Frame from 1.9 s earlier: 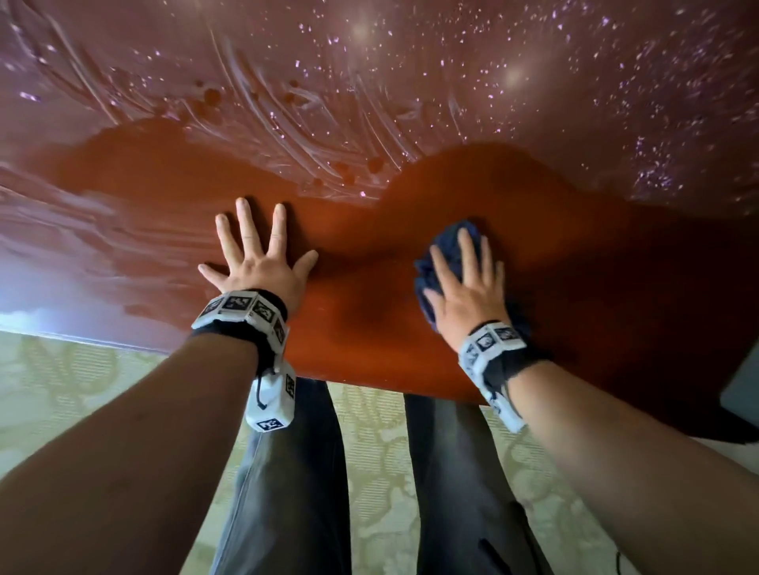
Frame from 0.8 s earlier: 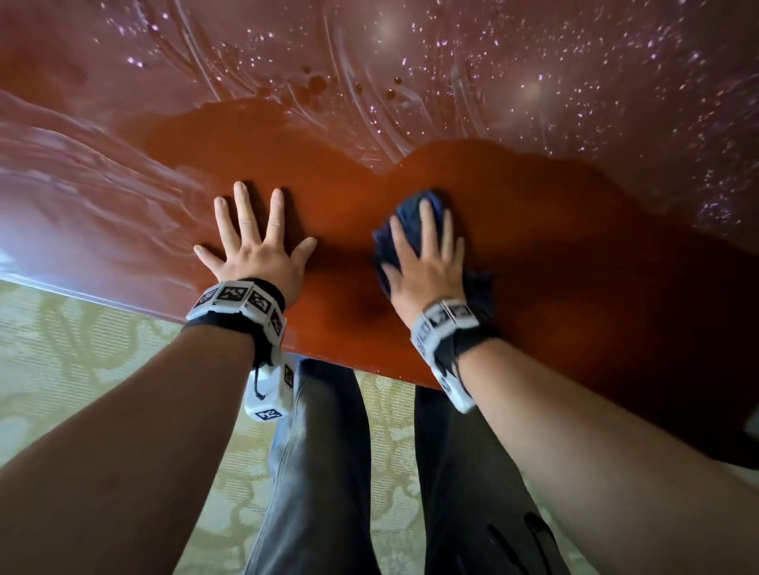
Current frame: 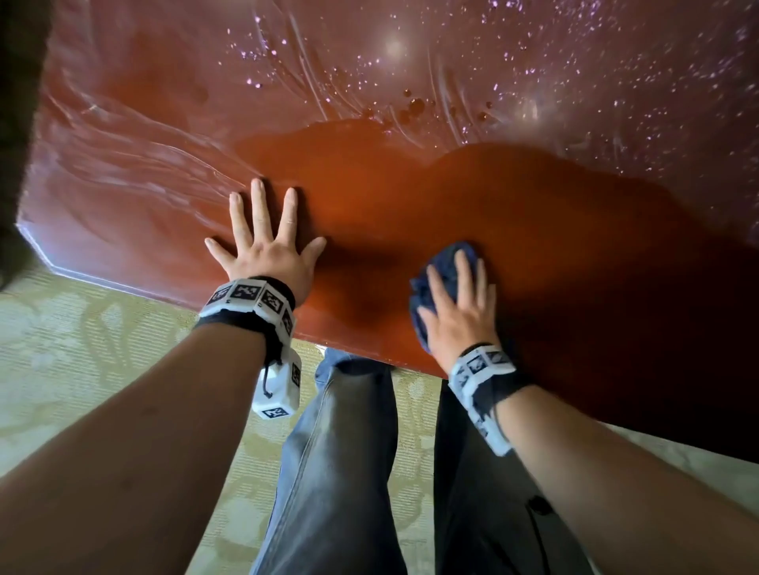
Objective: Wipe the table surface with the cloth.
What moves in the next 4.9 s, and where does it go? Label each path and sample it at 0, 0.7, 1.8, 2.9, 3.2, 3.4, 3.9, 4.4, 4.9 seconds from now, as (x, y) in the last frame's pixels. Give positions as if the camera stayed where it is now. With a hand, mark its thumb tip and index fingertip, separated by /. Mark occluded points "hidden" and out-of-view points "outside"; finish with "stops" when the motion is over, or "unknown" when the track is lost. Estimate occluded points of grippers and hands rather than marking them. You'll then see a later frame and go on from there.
blue cloth: (449, 293) (448, 280) (298, 189) (198, 125) (223, 181) (189, 118) (160, 132) (253, 200) (232, 220)
left hand: (323, 235)/(290, 187) (291, 236)/(256, 191) (225, 225)/(188, 179) (127, 222)/(71, 189) (135, 226)/(66, 211) (144, 234)/(72, 226) (169, 255)/(78, 265) (171, 252)/(80, 223) (151, 146)/(76, 81)
right hand: (420, 309)/(429, 272) (416, 288)/(428, 251) (263, 216)/(264, 169) (163, 145)/(163, 94) (209, 214)/(184, 169) (152, 127)/(133, 74) (149, 166)/(112, 120) (248, 242)/(211, 203) (203, 250)/(196, 204)

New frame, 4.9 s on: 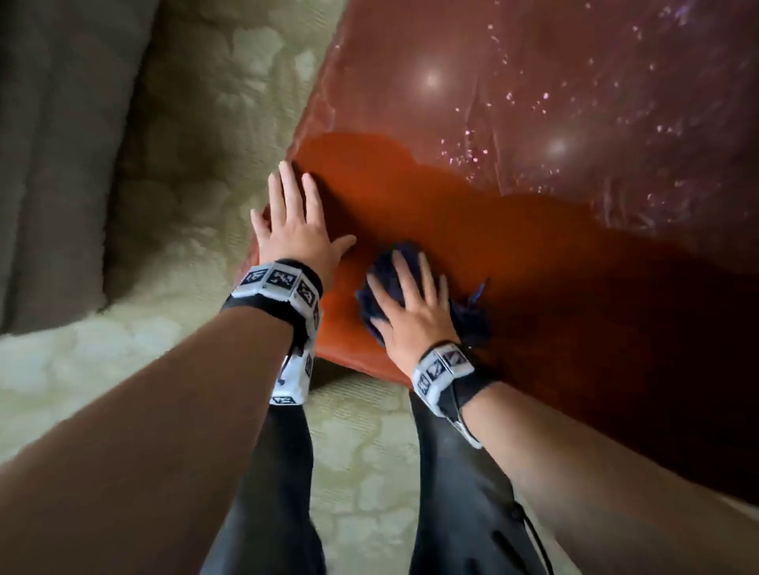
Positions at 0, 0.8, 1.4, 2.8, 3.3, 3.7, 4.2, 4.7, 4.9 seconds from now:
blue cloth: (406, 294) (425, 212) (410, 165) (419, 198) (459, 139) (491, 231) (401, 295) (436, 339) (347, 266)
left hand: (353, 229)/(301, 171) (335, 227)/(281, 135) (328, 219)/(296, 139) (364, 279)/(312, 187) (388, 233)/(376, 133) (373, 197)/(387, 113) (373, 205)/(423, 168) (403, 229)/(465, 236) (405, 206)/(462, 232)
right hand: (376, 318)/(374, 277) (395, 197)/(428, 167) (379, 154)/(397, 117) (387, 218)/(395, 176) (426, 144)/(447, 105) (472, 210)/(509, 197) (378, 267)/(420, 263) (443, 310)/(463, 340) (367, 238)/(379, 282)

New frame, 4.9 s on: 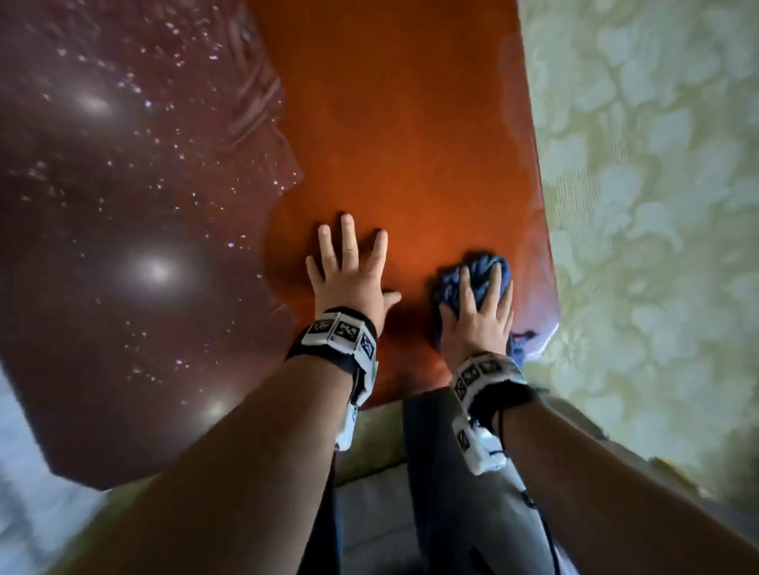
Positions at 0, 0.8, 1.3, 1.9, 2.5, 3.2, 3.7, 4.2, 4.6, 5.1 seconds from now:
blue cloth: (474, 300) (452, 312) (387, 361) (339, 358) (226, 362) (239, 381) (259, 378) (252, 392) (243, 328) (248, 314)
left hand: (399, 290)/(383, 228) (385, 295)/(378, 236) (326, 315)/(346, 264) (331, 297)/(366, 257) (307, 284)/(355, 259) (308, 285)/(356, 258) (310, 286)/(358, 258) (307, 283)/(358, 258) (318, 268)/(370, 246) (327, 249)/(378, 235)
right hand: (442, 299)/(466, 264) (418, 307)/(447, 278) (353, 353)/(391, 332) (298, 345)/(340, 326) (200, 330)/(253, 329) (220, 347)/(271, 350) (250, 341)/(292, 352) (244, 360)/(289, 370) (221, 291)/(270, 292) (222, 277)/(273, 278)

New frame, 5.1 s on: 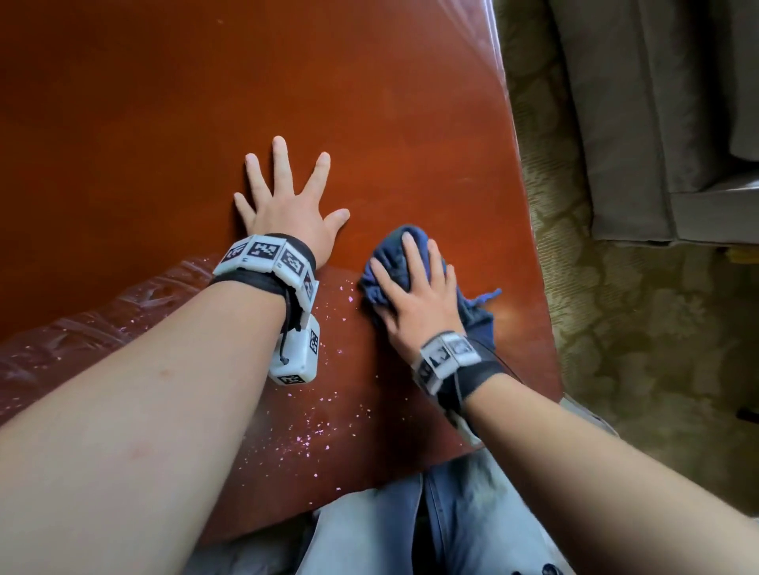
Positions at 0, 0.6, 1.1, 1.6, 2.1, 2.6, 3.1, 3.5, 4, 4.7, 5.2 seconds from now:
blue cloth: (415, 282) (438, 222) (439, 222) (365, 293) (366, 285) (403, 288) (443, 320) (502, 339) (521, 370) (508, 376) (498, 382)
left hand: (346, 206)/(324, 150) (344, 202)/(315, 146) (346, 202)/(316, 146) (296, 214)/(274, 156) (297, 213)/(277, 155) (314, 214)/(282, 154) (388, 253)/(376, 199) (422, 275)/(405, 223) (455, 298)/(443, 247) (454, 315)/(444, 264) (453, 329)/(446, 278)
right hand: (381, 306)/(378, 261) (397, 227)/(417, 179) (397, 228)/(414, 184) (331, 311)/(338, 266) (332, 296)/(348, 250) (367, 300)/(387, 254) (407, 325)/(430, 284) (475, 331)/(499, 295) (495, 361)/(519, 323) (474, 376)/(504, 342) (462, 387)/(491, 351)

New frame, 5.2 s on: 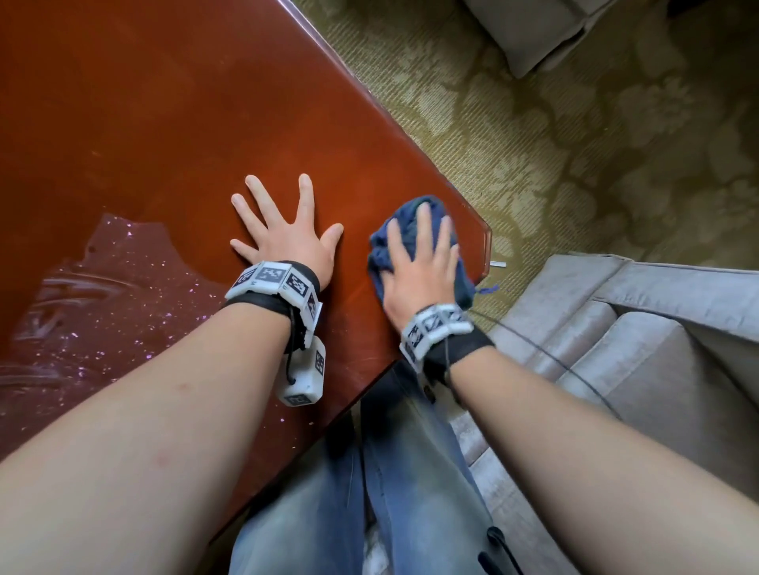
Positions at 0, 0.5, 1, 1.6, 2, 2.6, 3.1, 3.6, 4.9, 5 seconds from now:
blue cloth: (416, 251) (409, 252) (395, 273) (330, 266) (352, 211) (288, 186) (230, 153) (178, 154) (172, 264) (169, 263)
left hand: (338, 222)/(301, 174) (333, 231)/(304, 179) (302, 234)/(279, 178) (255, 210)/(227, 152) (234, 190)/(206, 133) (114, 163)/(68, 111) (45, 197)/outside (40, 221)/outside (31, 242)/outside (25, 256)/outside
right hand: (383, 274)/(393, 225) (372, 271)/(386, 224) (355, 280)/(376, 237) (293, 283)/(299, 234) (315, 213)/(332, 168) (249, 197)/(256, 145) (197, 164)/(193, 110) (145, 168)/(133, 109) (144, 298)/(118, 255) (142, 297)/(118, 254)

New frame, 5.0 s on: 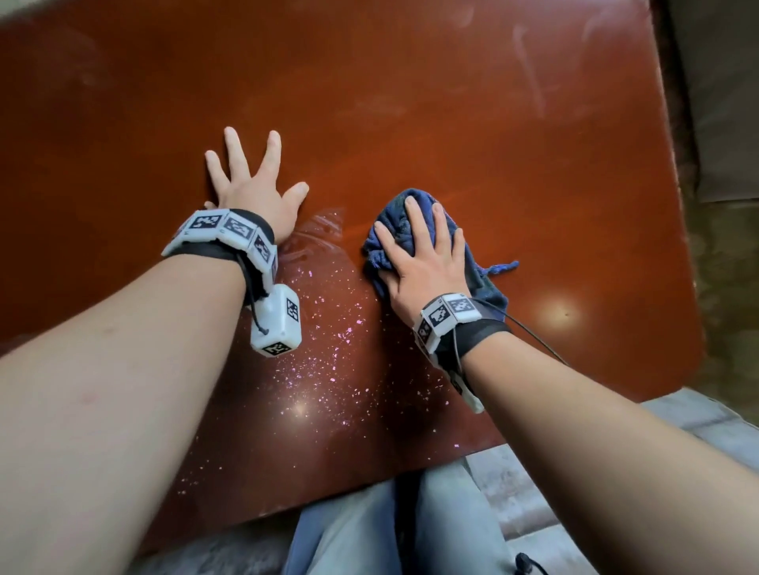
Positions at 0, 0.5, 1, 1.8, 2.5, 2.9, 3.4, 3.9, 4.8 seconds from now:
blue cloth: (420, 250) (421, 248) (407, 239) (357, 226) (349, 304) (316, 271) (315, 270) (375, 276) (437, 296)
left hand: (302, 185)/(274, 134) (294, 191)/(273, 137) (242, 201)/(226, 144) (242, 202)/(228, 145) (243, 205)/(224, 148) (243, 207)/(224, 150) (244, 207)/(225, 151) (295, 222)/(272, 163) (317, 228)/(296, 170)
right hand: (379, 267)/(379, 220) (382, 262)/(386, 213) (371, 234)/(398, 198) (316, 222)/(336, 186) (307, 310)/(314, 276) (268, 277)/(276, 242) (267, 276)/(273, 239) (335, 278)/(345, 239) (405, 285)/(427, 248)

